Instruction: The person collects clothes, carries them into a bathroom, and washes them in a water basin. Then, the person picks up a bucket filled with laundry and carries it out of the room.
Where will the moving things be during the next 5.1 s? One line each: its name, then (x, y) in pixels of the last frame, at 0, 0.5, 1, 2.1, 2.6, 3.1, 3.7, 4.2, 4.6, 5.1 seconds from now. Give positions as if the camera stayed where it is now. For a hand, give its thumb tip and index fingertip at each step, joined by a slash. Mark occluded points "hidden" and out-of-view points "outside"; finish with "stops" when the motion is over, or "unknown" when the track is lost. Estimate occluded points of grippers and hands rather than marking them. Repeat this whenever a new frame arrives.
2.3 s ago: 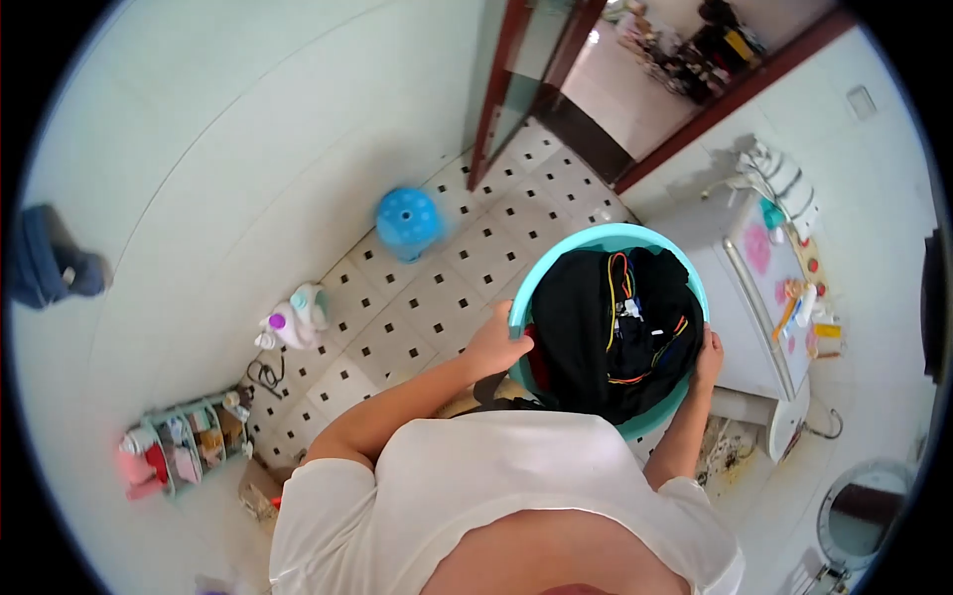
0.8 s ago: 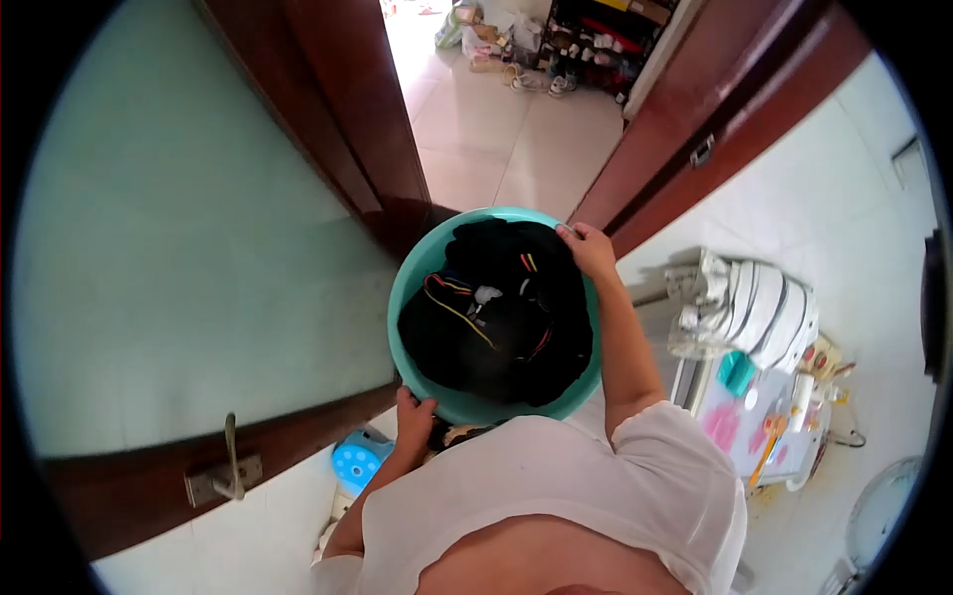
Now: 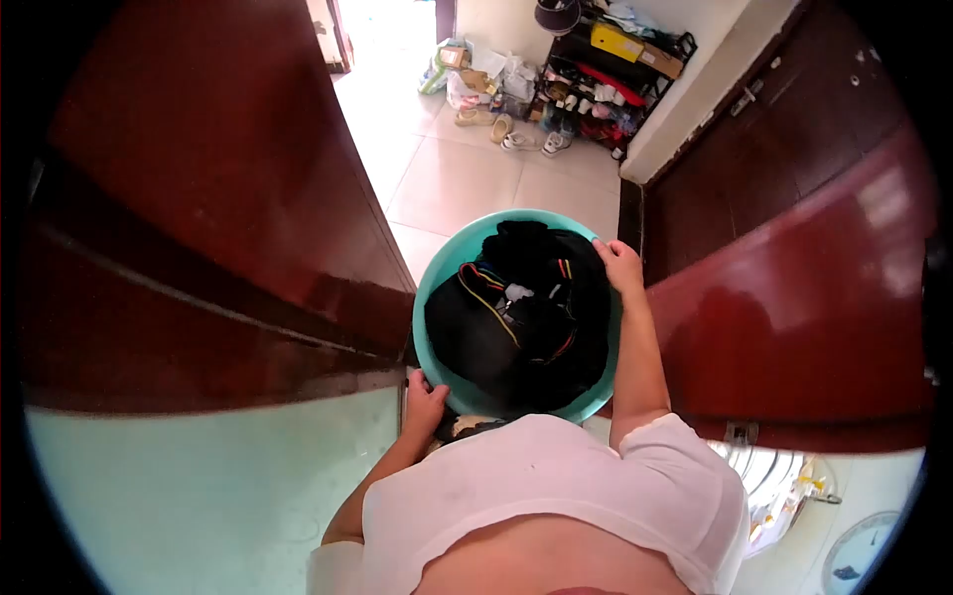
teal basin of dark laundry: (517, 317) (600, 226) (581, 115) (435, 43) (359, 30) (265, 53) (171, 104) (98, 197) (67, 270) (47, 354)
left hand: (444, 385)/(437, 372) (555, 278)/(543, 271) (544, 153)/(529, 160) (429, 80)/(417, 87) (352, 54)/(344, 63) (280, 70)/(274, 83) (180, 120)/(178, 135) (108, 207)/(111, 222) (81, 280)/(84, 294) (57, 378)/(63, 388)
right hand: (596, 241)/(607, 256) (643, 175)/(649, 188) (617, 80)/(623, 92) (440, 8)/(452, 14) (366, 3)/(377, 7) (256, 30)/(264, 32) (162, 80)/(173, 77) (84, 179)/(93, 173) (50, 256)/(58, 248) (32, 326)/(38, 317)

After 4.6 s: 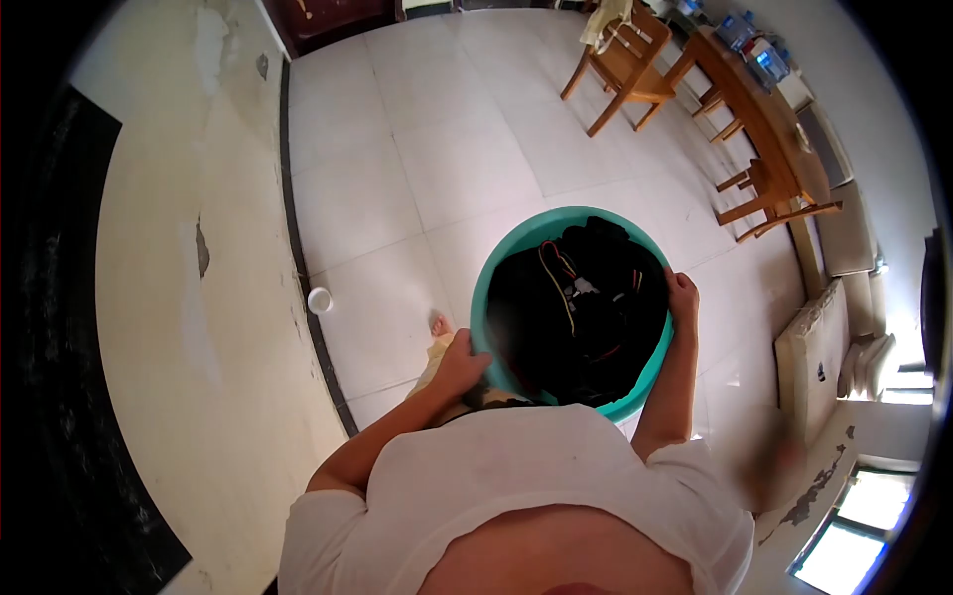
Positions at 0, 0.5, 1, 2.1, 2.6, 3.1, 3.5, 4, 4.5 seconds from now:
teal basin of dark laundry: (573, 312) (532, 175) (484, 64) outside outside outside outside outside outside
left hand: (485, 353)/(479, 337) (448, 197)/(445, 193) (422, 90)/(419, 91) (373, 1)/(371, 6) outside outside outside outside outside
right hand: (668, 268)/(668, 288) (627, 150)/(631, 172) (548, 39)/(555, 52) outside outside outside outside outside outside

